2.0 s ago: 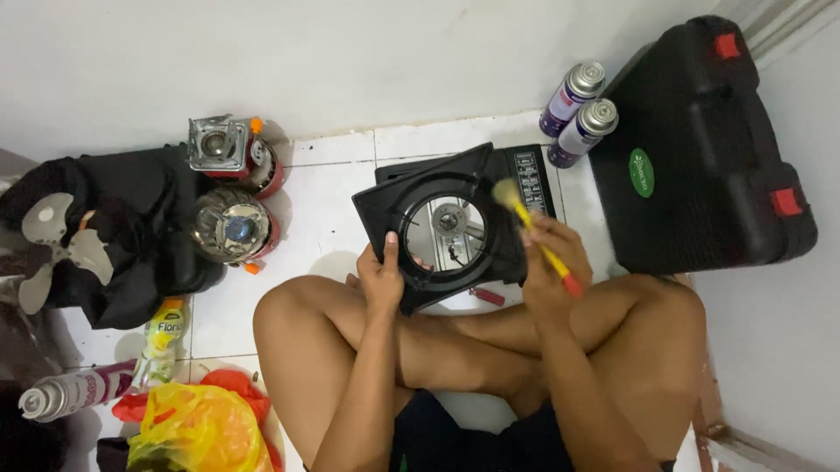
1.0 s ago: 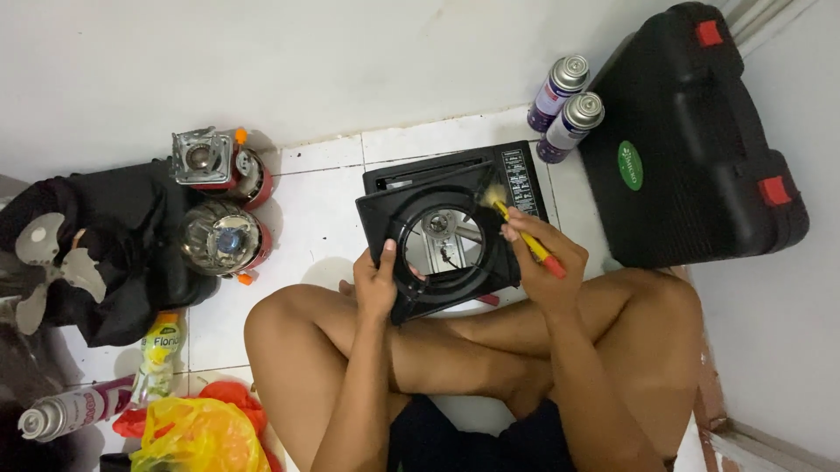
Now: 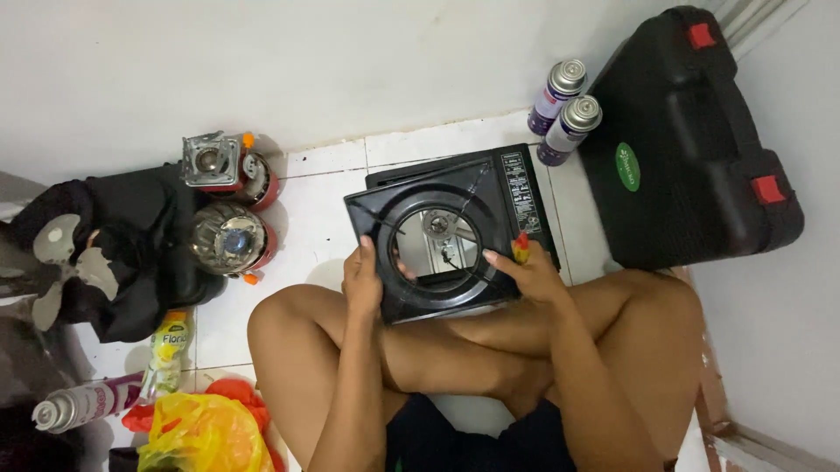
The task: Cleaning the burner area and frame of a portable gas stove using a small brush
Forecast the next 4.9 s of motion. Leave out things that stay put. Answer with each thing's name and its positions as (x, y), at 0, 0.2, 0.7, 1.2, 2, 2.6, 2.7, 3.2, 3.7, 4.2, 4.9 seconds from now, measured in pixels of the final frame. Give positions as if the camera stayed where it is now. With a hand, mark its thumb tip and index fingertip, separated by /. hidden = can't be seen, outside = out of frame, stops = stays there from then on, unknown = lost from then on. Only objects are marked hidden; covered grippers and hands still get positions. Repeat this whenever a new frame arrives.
black square stove pan support: (434, 240) (448, 238) (487, 199) (479, 203) (469, 214) (469, 216) (466, 214) (480, 206) (477, 213) (483, 212) (471, 217)
small yellow brush with red tip: (521, 252) (538, 242) (560, 237) (553, 238) (544, 242) (543, 244) (542, 240) (556, 245) (557, 251) (560, 250) (551, 253)
left hand: (369, 234)/(398, 248) (342, 242)/(337, 232) (260, 370)/(255, 371) (250, 352)/(245, 349) (248, 330)/(252, 348) (347, 316)/(350, 304) (361, 288)/(343, 247) (347, 234)/(355, 222) (362, 224)/(365, 195) (354, 239)/(310, 197) (387, 224)/(336, 205)
right hand: (492, 259)/(492, 260) (506, 249)/(502, 246) (535, 227)/(531, 224) (525, 231)/(522, 233) (519, 236)/(523, 248) (516, 238)/(530, 250) (520, 238)/(528, 244) (530, 230)/(529, 239) (533, 238)/(531, 244) (535, 236)/(534, 244) (523, 239)/(522, 245)

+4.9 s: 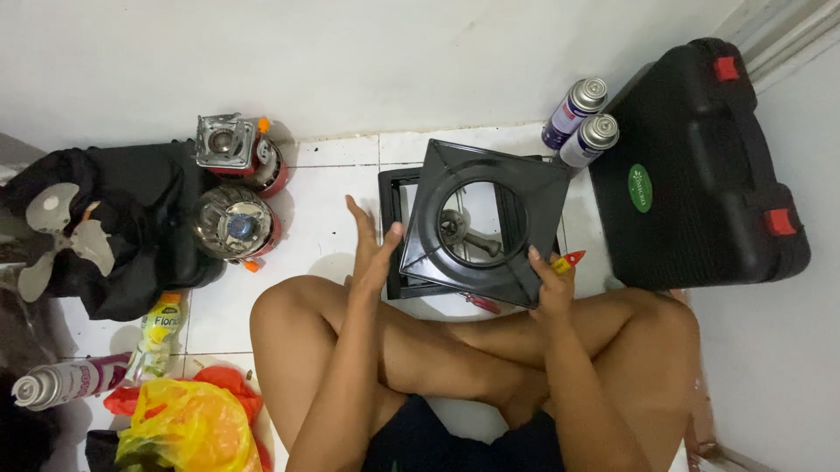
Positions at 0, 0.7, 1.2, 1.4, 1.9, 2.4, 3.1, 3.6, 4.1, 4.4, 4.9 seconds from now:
black square stove pan support: (483, 224) (461, 219) (473, 225) (474, 226) (474, 224) (463, 218) (450, 206) (443, 207) (443, 203) (449, 210) (447, 211)
small yellow brush with red tip: (560, 266) (602, 257) (483, 229) (474, 237) (504, 226) (533, 242) (532, 239) (526, 247) (538, 251) (564, 251) (523, 263)
left hand: (400, 223)/(349, 199) (390, 220)/(403, 244) (402, 224)/(411, 247) (410, 224)/(416, 248) (407, 225)/(412, 247) (395, 217)/(407, 238) (381, 213)/(397, 232) (378, 216)/(394, 233) stops
right hand: (533, 250)/(531, 257) (649, 243)/(604, 232) (472, 250)/(475, 232) (460, 256)/(463, 235) (496, 230)/(492, 223) (529, 229)/(524, 241) (526, 221)/(519, 247) (519, 246)/(520, 237) (530, 243)/(531, 239) (556, 233)/(545, 239) (503, 248)/(503, 227)

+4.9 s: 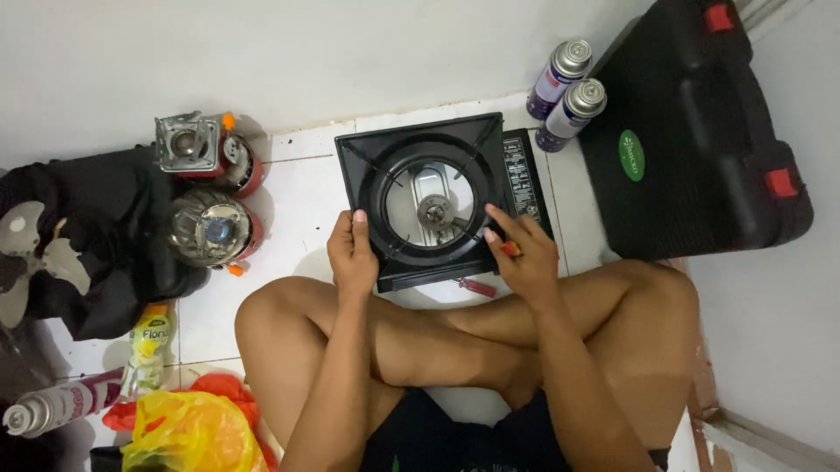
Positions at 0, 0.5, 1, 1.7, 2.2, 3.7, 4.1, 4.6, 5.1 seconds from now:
black square stove pan support: (427, 198) (426, 200) (433, 206) (424, 205) (442, 224) (434, 212) (437, 214) (442, 225) (409, 203)
small yellow brush with red tip: (509, 246) (504, 246) (499, 239) (497, 244) (511, 238) (539, 240) (521, 245) (506, 241) (492, 255)
left hand: (351, 213)/(373, 231) (354, 214)/(373, 230) (364, 215)/(379, 232) (357, 212)/(372, 226) (378, 219)/(387, 237) (362, 216)/(377, 232) (366, 216)/(380, 230) (378, 218)/(385, 238) (342, 214)/(358, 230)
right hand: (488, 233)/(486, 210) (485, 233)/(484, 208) (481, 232)/(487, 197) (484, 243)/(475, 215) (499, 234)/(492, 205) (513, 221)/(514, 232) (497, 229)/(493, 218) (490, 231)/(492, 204) (468, 257)/(458, 242)

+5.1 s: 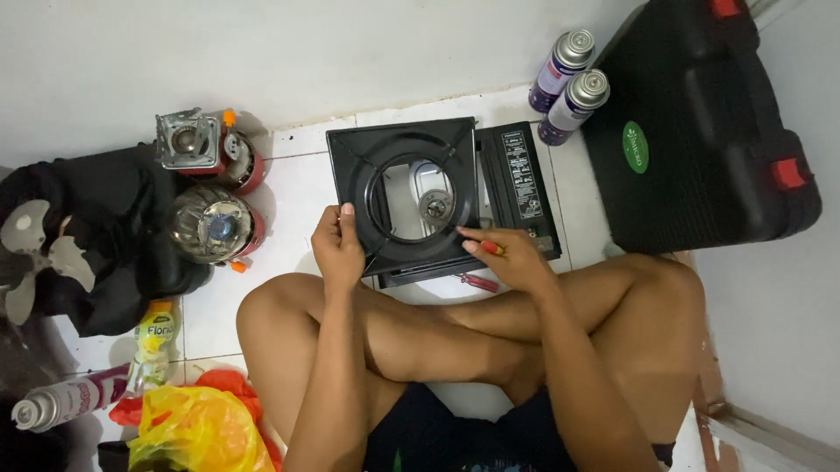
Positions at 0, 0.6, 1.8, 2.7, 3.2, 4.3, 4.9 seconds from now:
black square stove pan support: (409, 197) (400, 190) (411, 187) (448, 215) (457, 232) stops
small yellow brush with red tip: (493, 248) (472, 266) (529, 255) (548, 220) (504, 221) (446, 259) (452, 255)
left hand: (342, 209)/(358, 225) (337, 209)/(355, 224) (348, 208)/(366, 222) (379, 211)/(390, 232) (399, 220)/(407, 243) stops
right hand: (469, 249)/(459, 235) (462, 276)/(452, 226) (560, 224)/(515, 246) (559, 222)/(554, 210) (501, 223)/(501, 215) (439, 264)/(435, 259) (447, 256)/(442, 249)

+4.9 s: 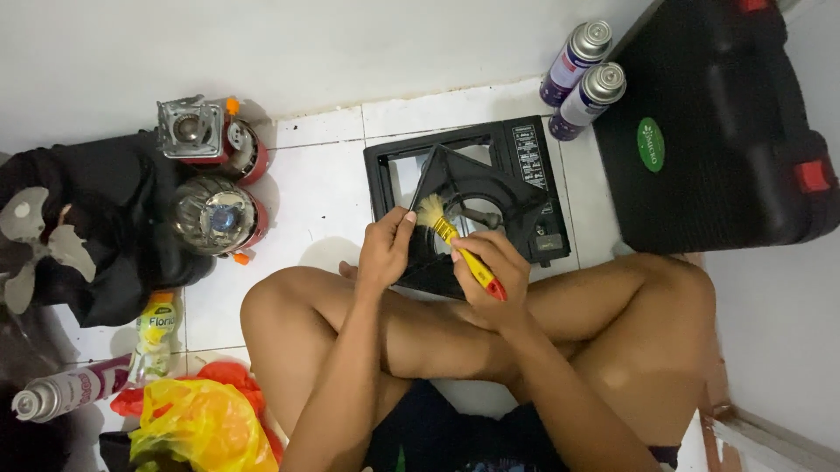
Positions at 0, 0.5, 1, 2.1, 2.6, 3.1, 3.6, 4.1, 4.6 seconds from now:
black square stove pan support: (471, 224) (471, 224) (466, 220) (470, 221) (468, 207) (462, 201) (469, 203) (476, 203) (466, 195)
small yellow brush with red tip: (462, 249) (469, 237) (462, 266) (465, 250) (451, 213) (431, 184) (454, 177) (485, 176) (528, 162)
left hand: (404, 213)/(414, 236) (408, 213)/(416, 237) (402, 209)/(412, 233) (404, 211)/(413, 230) (398, 207)/(410, 224) (395, 199)/(410, 222) (404, 198)/(415, 223) (412, 197)/(417, 222) (401, 196)/(409, 222)
right hand: (457, 250)/(453, 243) (464, 247)/(463, 229) (454, 267)/(445, 263) (459, 250)/(457, 244) (442, 216)/(437, 205) (432, 188)/(415, 179) (445, 182)/(443, 167) (479, 186)/(477, 170) (528, 162)/(528, 151)

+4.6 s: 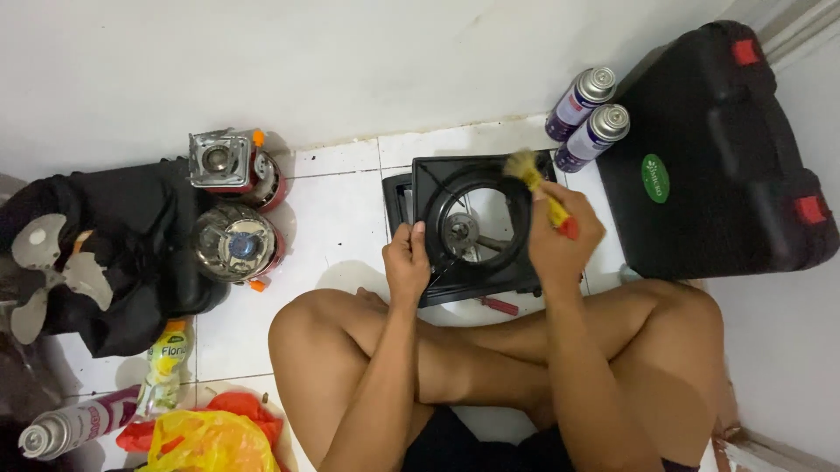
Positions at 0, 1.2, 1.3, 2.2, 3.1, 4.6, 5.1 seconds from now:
black square stove pan support: (478, 224) (477, 231) (478, 231) (488, 244) (483, 235) (480, 230) (475, 224)
small yellow brush with red tip: (542, 195) (457, 153) (470, 166) (503, 176) (537, 191) (545, 208) (523, 207)
right hand: (541, 195)/(542, 186) (447, 153)/(450, 148) (459, 167)/(462, 165) (487, 173)/(492, 177) (532, 191)/(533, 185) (532, 211)/(522, 221) (516, 219)/(496, 223)

